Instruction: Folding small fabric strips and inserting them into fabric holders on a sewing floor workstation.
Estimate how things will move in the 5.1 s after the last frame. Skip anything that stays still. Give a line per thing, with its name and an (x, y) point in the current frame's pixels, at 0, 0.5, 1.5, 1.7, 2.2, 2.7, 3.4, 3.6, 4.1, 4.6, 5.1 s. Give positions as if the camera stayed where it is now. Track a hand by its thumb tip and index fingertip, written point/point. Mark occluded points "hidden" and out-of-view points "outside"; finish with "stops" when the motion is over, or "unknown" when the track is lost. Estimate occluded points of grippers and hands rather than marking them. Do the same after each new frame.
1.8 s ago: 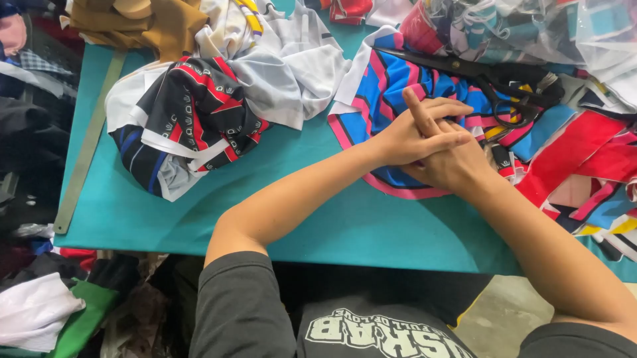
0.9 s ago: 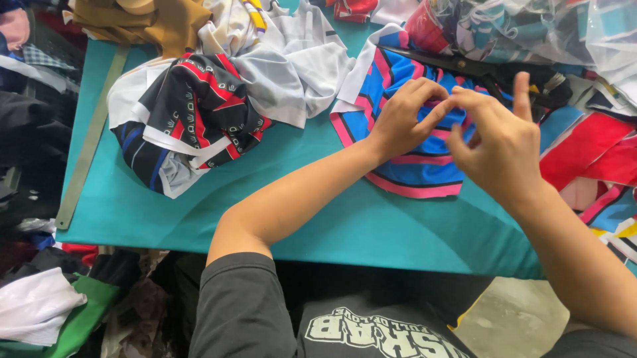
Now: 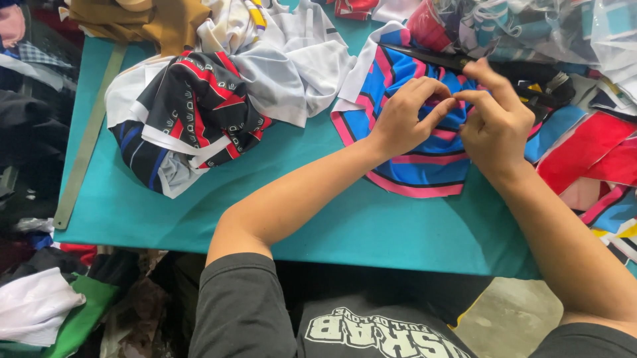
blue and pink striped fabric: (428, 146) (428, 146) (426, 121) (423, 120) (423, 118) (429, 107) (428, 101) (426, 101) (426, 102) (423, 104) (421, 101)
left hand: (453, 102)/(448, 100) (450, 94)/(441, 91) (398, 155)/(393, 157) (398, 164)/(405, 147) (398, 161)/(393, 148) (446, 158)/(441, 150) (450, 148)/(452, 138) (450, 147)/(452, 138) (452, 145)/(456, 136) (466, 141)/(475, 143) (421, 136)/(425, 140)
right hand: (486, 99)/(459, 95) (445, 103)/(443, 99) (464, 89)/(454, 92) (462, 92)/(451, 95) (462, 94)/(452, 95) (483, 84)/(475, 86) (496, 81)/(496, 84) (500, 77)/(513, 75) (488, 93)/(514, 81) (490, 85)/(514, 82) (491, 83)/(517, 82)

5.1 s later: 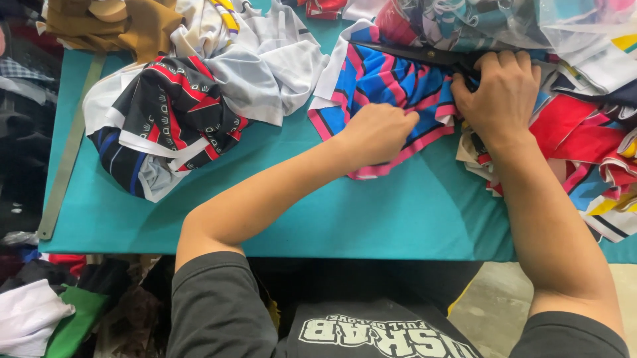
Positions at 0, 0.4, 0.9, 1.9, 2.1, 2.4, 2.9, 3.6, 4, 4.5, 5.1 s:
beige fabric strip: hidden hidden (468, 158) (432, 154) (452, 159) (462, 160) (354, 132) (370, 174) (372, 148) (366, 158) (357, 156)
black, red and white fabric scrap: (478, 156) (478, 156) (492, 167) (462, 170) (478, 171) (476, 182) (454, 194) (389, 217) (440, 187) (475, 167) (528, 115)
left hand: (394, 129)/(398, 133) (472, 163)/(492, 150) (460, 163)/(455, 160) (426, 154)/(424, 150) (444, 156)/(451, 156) (456, 154)/(455, 161) (257, 72)/(260, 89) (343, 184)/(352, 174) (316, 124)/(325, 126) (315, 127)/(334, 130) (324, 142)/(335, 114)
right hand: (457, 74)/(481, 72) (485, 53)/(489, 70) (488, 55)/(490, 76) (486, 172)/(477, 136) (460, 173)/(476, 131) (451, 181)/(449, 172) (442, 174)/(435, 176) (401, 173)/(380, 172) (428, 161)/(414, 161) (477, 157)/(477, 149) (381, 152)/(374, 123)

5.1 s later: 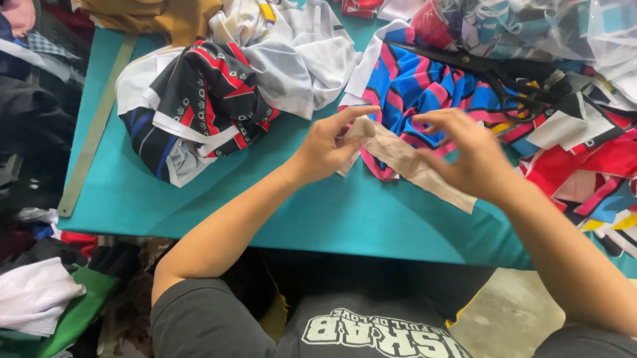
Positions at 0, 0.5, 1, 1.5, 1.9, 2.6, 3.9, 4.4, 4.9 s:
blue and pink striped fabric: (423, 95) (419, 86) (420, 95) (431, 81) (447, 91) stops
beige fabric strip: (393, 153) (400, 165) (392, 163) (388, 144) (375, 125) (379, 136) (373, 145) (375, 150) (374, 153)
left hand: (360, 138)/(376, 110) (389, 161)/(412, 151) (361, 187)/(367, 190) (366, 144)/(381, 121) (360, 134)/(376, 103) (379, 144)/(385, 127) (368, 128)/(371, 126) (377, 136)/(373, 136) (374, 139)/(373, 136)
right hand: (417, 151)/(415, 122) (412, 109)/(402, 106) (439, 102)/(432, 101) (457, 81)/(453, 76) (378, 145)/(381, 141) (383, 140)/(388, 153) (371, 155)/(378, 163) (374, 149)/(387, 162) (368, 164)/(386, 169)

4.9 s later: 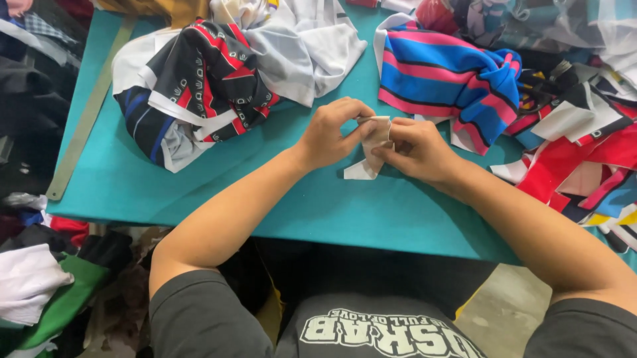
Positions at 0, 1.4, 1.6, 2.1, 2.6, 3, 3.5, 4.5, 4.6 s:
beige fabric strip: (375, 137) (378, 142) (379, 138) (379, 135) (399, 129) (406, 115) (395, 126) (389, 114) (379, 113)
left hand: (376, 123)/(375, 120) (377, 122)/(376, 126) (379, 121)/(379, 125) (379, 117)/(379, 123) (369, 111)/(397, 63) (399, 121)/(383, 131) (387, 123)/(369, 135) (373, 93)/(370, 108) (353, 96)/(381, 72)
right hand: (369, 149)/(388, 155) (371, 139)/(385, 153) (375, 136)/(387, 151) (375, 132)/(378, 142) (410, 103)/(394, 101) (420, 123)/(400, 88) (399, 126)/(382, 109) (393, 132)/(389, 99) (388, 140)/(379, 113)

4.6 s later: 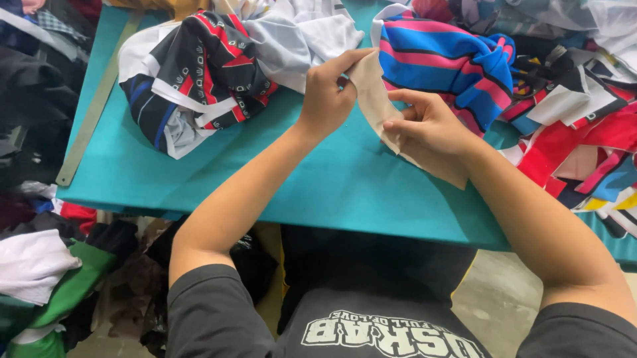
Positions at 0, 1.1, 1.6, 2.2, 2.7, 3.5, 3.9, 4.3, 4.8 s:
beige fabric strip: (375, 99) (370, 98) (392, 111) (393, 112) (391, 105) (443, 52) (427, 66) (424, 72) (360, 80)
left hand: (350, 83)/(376, 59) (340, 70)/(356, 66) (370, 112)/(379, 85) (371, 109)/(377, 97) (361, 79)/(377, 71) (394, 111)/(403, 115) (390, 107)/(396, 63) (389, 118)/(399, 121) (359, 74)/(354, 39)
right hand: (384, 126)/(376, 101) (391, 133)/(382, 134) (407, 108)/(395, 118) (406, 118)/(395, 111) (408, 124)/(396, 116) (446, 67)/(460, 29) (424, 87)/(441, 45) (422, 98)/(431, 50) (393, 124)/(381, 111)

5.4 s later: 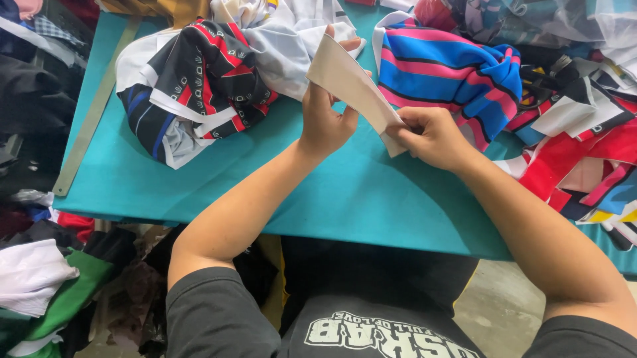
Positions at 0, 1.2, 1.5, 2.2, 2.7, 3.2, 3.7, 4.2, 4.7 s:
beige fabric strip: (356, 89) (367, 96) (379, 98) (409, 85) (401, 89) (400, 104) (376, 141) stops
left hand: (360, 89)/(331, 37) (329, 62)/(333, 46) (347, 67)/(329, 87) (360, 72)/(369, 81) (366, 91)/(372, 61) (346, 98)/(346, 101) (358, 134)/(358, 128) (395, 136)/(402, 125) (392, 131)/(395, 126)
right hand: (393, 130)/(384, 131) (402, 126)/(409, 137) (409, 116)/(414, 131) (451, 86)/(447, 105) (438, 99)/(442, 111) (435, 100)/(436, 108) (407, 137)/(405, 142) (402, 138)/(405, 142) (400, 135)/(399, 135)

